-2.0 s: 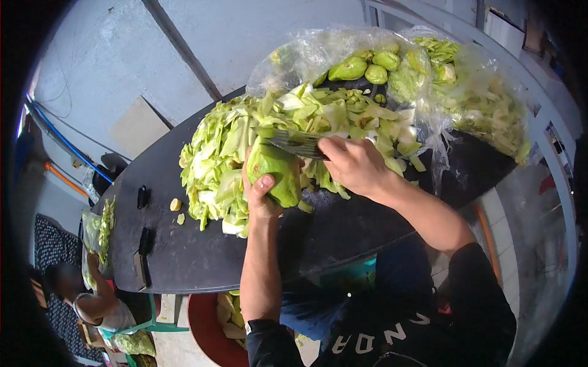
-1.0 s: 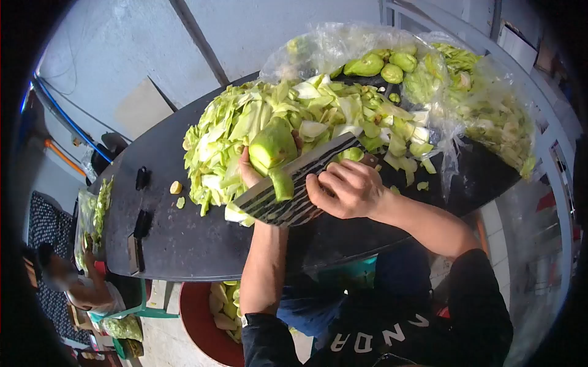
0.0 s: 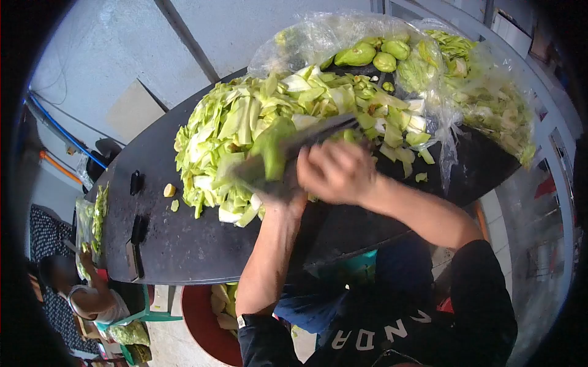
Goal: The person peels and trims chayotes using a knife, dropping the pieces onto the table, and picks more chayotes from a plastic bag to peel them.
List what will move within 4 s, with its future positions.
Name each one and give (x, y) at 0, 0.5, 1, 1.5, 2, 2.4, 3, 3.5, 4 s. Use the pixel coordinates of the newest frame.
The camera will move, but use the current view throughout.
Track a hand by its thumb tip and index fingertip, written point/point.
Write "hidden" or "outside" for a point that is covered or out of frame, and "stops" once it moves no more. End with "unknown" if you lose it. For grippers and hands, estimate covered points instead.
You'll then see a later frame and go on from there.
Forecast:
green chayote: (273, 142) (269, 147) (266, 149) (272, 139) (271, 154) (277, 150) (270, 143) (263, 151) (270, 137)
cleaver with striped blade: (287, 161) (278, 187) (317, 110) (284, 174) (302, 139) (307, 115) (290, 170) (302, 147) (293, 157)
left hand: (246, 158)/(270, 134) (240, 160)/(267, 131) (236, 154)/(256, 129) (240, 154)/(275, 122) (240, 149)/(259, 125) (243, 149)/(262, 122) (239, 153)/(270, 129) (235, 151)/(258, 127) (239, 158)/(259, 135)
right hand: (311, 164)/(306, 156) (304, 188)/(296, 182) (344, 122)/(342, 116) (316, 176)/(305, 166) (330, 145)/(330, 141) (342, 129)/(336, 120) (318, 175)/(314, 170) (332, 153)/(330, 150) (330, 156)/(325, 154)

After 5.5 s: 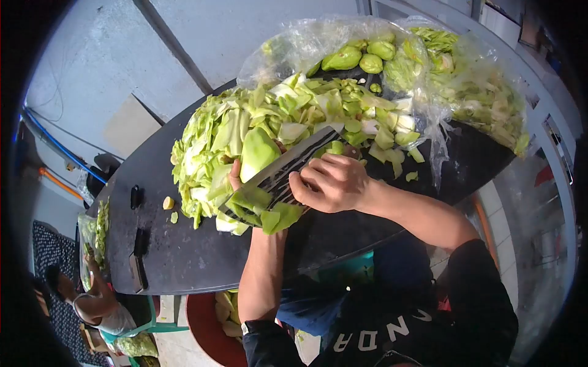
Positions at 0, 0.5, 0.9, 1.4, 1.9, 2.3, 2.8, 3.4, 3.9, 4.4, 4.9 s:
green chayote: (259, 154) (262, 148) (264, 160) (258, 154) (260, 162) (266, 168) (270, 146) (277, 162) (270, 162) (262, 157) (259, 157)
cleaver with striped blade: (277, 180) (283, 162) (284, 154) (282, 176) (289, 153) (294, 147) (287, 164) (298, 128) (295, 131) (280, 186) (279, 179)
left hand: (231, 165)/(262, 142) (236, 164)/(255, 140) (235, 166)/(255, 144) (232, 167)/(258, 141) (232, 165)/(254, 139) (235, 161)/(256, 137) (243, 175)/(263, 142) (249, 161)/(273, 136) (244, 161)/(268, 138) (232, 161)/(265, 138) (228, 160)/(263, 142)
right hand: (304, 181)/(296, 176) (314, 159)/(314, 157) (316, 157)/(312, 156) (311, 178)/(301, 171) (318, 160)/(316, 156) (329, 157)/(320, 149) (318, 165)/(316, 162) (331, 140)/(330, 134) (330, 142)/(328, 137) (307, 187)/(296, 184) (308, 182)/(298, 174)

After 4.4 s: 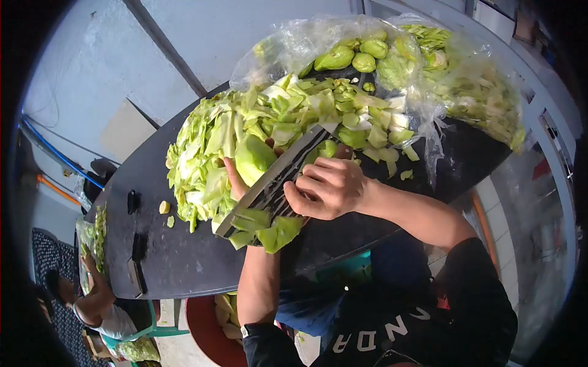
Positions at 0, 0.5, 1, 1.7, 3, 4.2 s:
cleaver with striped blade: (273, 188) (271, 181) (273, 173) (283, 135) (286, 140) (278, 147)
left hand: (225, 165)/(257, 140) (221, 164)/(255, 144) (232, 162)/(256, 138) (223, 162)/(250, 139) (228, 159)/(249, 144) (221, 151)/(249, 133)
right hand: (300, 189)/(288, 186) (301, 184)/(290, 176) (303, 175)/(298, 171) (320, 151)/(316, 141) (321, 148)/(323, 145) (307, 150)/(296, 141)

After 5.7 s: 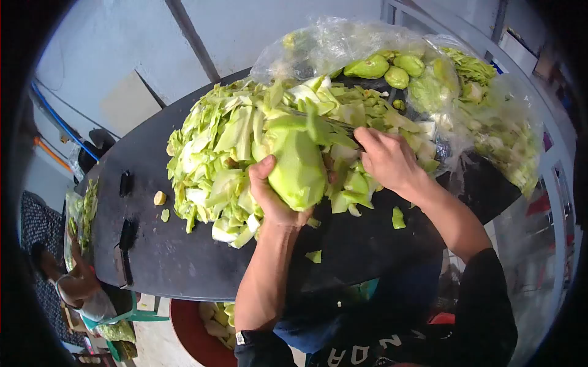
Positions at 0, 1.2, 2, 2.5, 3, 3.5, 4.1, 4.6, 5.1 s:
cleaver with striped blade: (323, 127) (324, 158) (331, 159) (328, 163) (331, 135) (327, 168) (327, 162) (334, 141) (335, 141)
left hand: (260, 158)/(301, 130) (263, 151)/(293, 135) (258, 151)/(288, 132) (268, 149)/(299, 134) (273, 151)/(306, 133) (260, 152)/(290, 132) (255, 152)/(284, 130) (272, 154)/(297, 130) (250, 146)/(281, 126)
right hand: (363, 151)/(361, 138) (357, 172)/(355, 164) (364, 169)/(360, 160) (367, 170)/(360, 161) (370, 149)/(368, 145) (362, 175)/(359, 166) (365, 167)/(364, 164) (370, 153)/(371, 146) (369, 155)/(371, 144)

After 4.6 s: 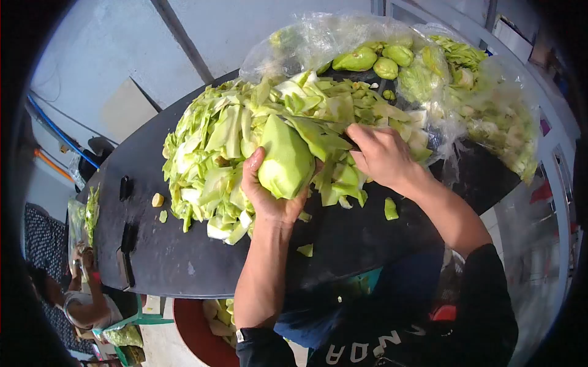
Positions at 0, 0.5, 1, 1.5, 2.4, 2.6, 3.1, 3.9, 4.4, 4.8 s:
green chayote: (285, 159) (274, 155) (278, 155) (270, 161) (290, 165) (278, 160) stops
cleaver with striped blade: (319, 133) (319, 133) (308, 169) (317, 149) (316, 134) (321, 124) (312, 170) (313, 164) (323, 135) (327, 114)
left hand: (254, 149)/(280, 124) (234, 143)/(264, 122) (249, 145)/(279, 132) (243, 140)/(265, 125) (263, 146)/(291, 127) (244, 140)/(277, 121) (249, 143)/(280, 133) (250, 140)/(277, 126) (243, 141)/(278, 121) (241, 139)/(282, 126)
right hand: (356, 143)/(355, 136) (355, 145)/(355, 133) (345, 170)/(338, 161) (356, 155)/(349, 147) (354, 142)/(353, 138) (359, 141)/(360, 133) (347, 169)/(337, 160) (353, 160)/(354, 159) (359, 142)/(356, 138) (361, 138)/(360, 125)

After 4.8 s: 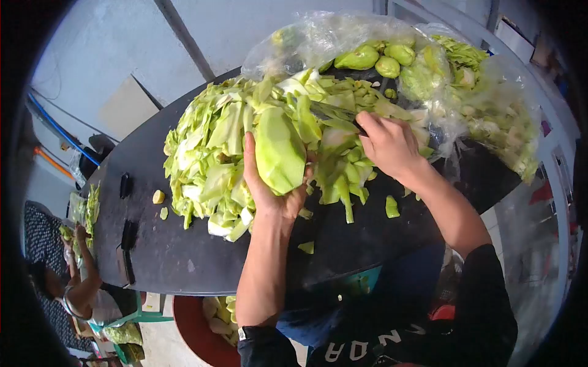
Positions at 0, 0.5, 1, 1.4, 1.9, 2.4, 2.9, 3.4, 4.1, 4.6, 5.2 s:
green chayote: (279, 152) (276, 150) (279, 155) (293, 157) (284, 155) (282, 152) (273, 155) (251, 157) (261, 144) (270, 158) (271, 158)
cleaver with striped blade: (329, 112) (310, 170) (318, 133) (324, 118) (315, 130) (325, 116) (314, 140) (269, 191) (289, 162) (294, 153) (302, 116)
left hand: (244, 135)/(284, 122) (245, 140)/(279, 124) (246, 140)/(287, 121) (257, 138)/(300, 120) (245, 140)/(288, 130) (248, 140)/(288, 122) (233, 141)/(260, 126) (223, 144)/(252, 130) (232, 138)/(264, 122) (239, 139)/(276, 120) (239, 135)/(279, 123)
right hand: (363, 136)/(362, 123) (345, 168)/(339, 161) (355, 144)/(355, 141) (361, 139)/(359, 130) (353, 143)/(354, 140) (361, 136)/(361, 124) (343, 161)/(345, 145) (315, 192)/(300, 184) (326, 166)/(319, 159) (330, 156)/(324, 152) (342, 136)/(339, 126)

